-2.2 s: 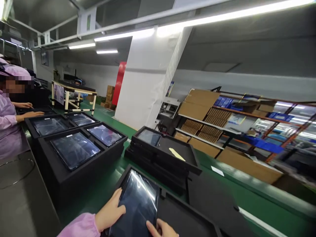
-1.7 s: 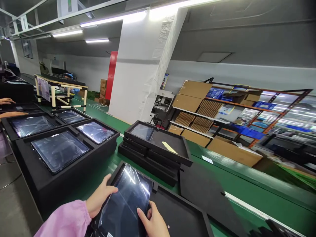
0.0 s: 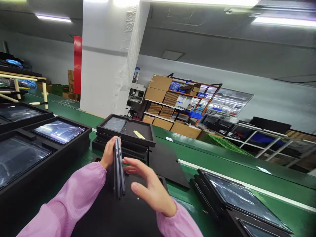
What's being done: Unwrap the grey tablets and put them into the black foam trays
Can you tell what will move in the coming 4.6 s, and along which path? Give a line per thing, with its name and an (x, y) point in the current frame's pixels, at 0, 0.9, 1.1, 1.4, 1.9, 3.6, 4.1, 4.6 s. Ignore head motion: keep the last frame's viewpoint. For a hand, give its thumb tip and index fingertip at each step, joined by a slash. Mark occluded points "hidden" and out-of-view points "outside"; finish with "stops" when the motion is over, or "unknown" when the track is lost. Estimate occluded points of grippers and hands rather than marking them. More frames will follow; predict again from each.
grey tablet: (117, 168) (121, 180) (122, 181) (124, 182) (125, 180) (128, 194) (111, 176) (114, 169)
grey tablet: (121, 168) (128, 181) (128, 181) (130, 182) (130, 182) (142, 195) (116, 175) (120, 169)
left hand: (115, 136)/(119, 145) (125, 145)/(131, 154) (125, 146)/(132, 154) (126, 145)/(132, 154) (126, 142)/(129, 152) (114, 155)/(118, 162) (109, 138)/(116, 138) (113, 136)/(118, 134)
right hand: (129, 181)/(124, 157) (130, 161)/(126, 145) (131, 164)/(126, 146) (132, 162)/(128, 146) (133, 160)/(132, 143) (124, 195)/(127, 170) (111, 233)/(113, 174) (119, 199)/(115, 169)

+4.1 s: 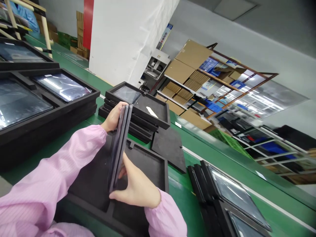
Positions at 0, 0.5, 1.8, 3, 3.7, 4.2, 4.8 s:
grey tablet: (118, 148) (121, 142) (126, 155) (129, 161) (128, 166) (129, 162) (139, 183)
grey tablet: (123, 149) (128, 143) (134, 157) (137, 165) (136, 168) (137, 165) (162, 197)
left hand: (121, 106)/(128, 109) (126, 106)/(131, 105) (134, 117)/(141, 115) (129, 116)/(131, 127) (131, 124)/(138, 131) (133, 123)/(138, 130) (130, 132)/(128, 141)
right hand: (111, 198)/(119, 146) (123, 171)/(122, 141) (129, 161)/(135, 139) unknown

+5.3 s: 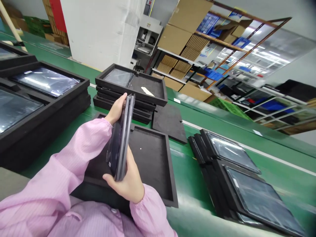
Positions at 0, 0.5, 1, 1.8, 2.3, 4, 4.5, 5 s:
grey tablet: (119, 138) (118, 140) (122, 156) (128, 163) (129, 167) (150, 162) (149, 164) (125, 143)
grey tablet: (127, 140) (126, 141) (131, 159) (139, 166) (139, 168) (173, 170) (172, 172) (132, 146)
left hand: (127, 92)/(126, 104) (125, 92)/(127, 103) (133, 109)/(141, 106) (146, 147)/(153, 120) (150, 144)/(151, 127) (156, 126)/(154, 128) (154, 127)/(156, 125) (125, 162)/(127, 146)
right hand: (104, 174)/(124, 139) (100, 179)/(122, 140) (126, 160)/(135, 134) (143, 143)/(150, 115) (149, 141)/(151, 126) unknown

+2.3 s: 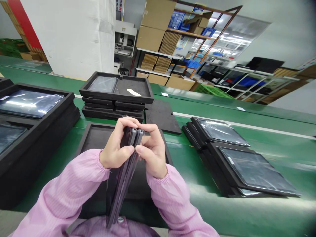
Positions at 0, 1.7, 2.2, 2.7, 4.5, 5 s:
grey tablet: (120, 176) (145, 164) (145, 166) (119, 150) hidden hidden
grey tablet: (128, 176) (167, 167) (166, 170) (125, 152) (126, 153) (123, 155)
clear plastic film: hidden hidden hidden hidden (86, 174) (124, 156)
left hand: (136, 148)/(136, 131) (143, 128)/(143, 128) (142, 129)/(145, 126) (122, 169)/(122, 152) (117, 184)/(116, 178) (117, 174)/(115, 166)

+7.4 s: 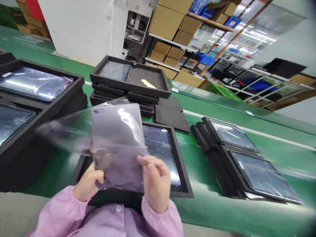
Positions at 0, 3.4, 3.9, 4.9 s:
grey tablet: (118, 145) (232, 133) (226, 133) (233, 133)
grey tablet: (160, 153) (297, 183) (292, 180) (256, 162)
black foam tray: (136, 160) (265, 160) (257, 157) (239, 148)
left hand: (103, 179)/(103, 167) (213, 116)/(207, 113) (211, 114)/(206, 114) (132, 158)/(130, 138)
right hand: (150, 163)/(148, 163) (293, 203)/outside (295, 208)/outside unknown

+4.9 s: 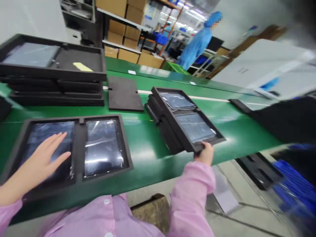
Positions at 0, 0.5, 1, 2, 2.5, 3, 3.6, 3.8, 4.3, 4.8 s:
black foam tray: (162, 113) (142, 111) stops
clear plastic film: (48, 150) (48, 150) (49, 156) hidden hidden (17, 171) (44, 155) stops
clear plastic film: (103, 147) (103, 147) (103, 147) (103, 147) (103, 147) (103, 147) (101, 143) (88, 174) (102, 144) (107, 143)
left hand: (67, 153)/(66, 132) (38, 183)/(29, 167) (27, 180)/(7, 169) (21, 185)/(18, 172) (22, 186)/(16, 170) (27, 178)/outside (85, 164)/(81, 148) (85, 164)/(81, 150) (89, 162)/(85, 149) (96, 152)/(94, 144)

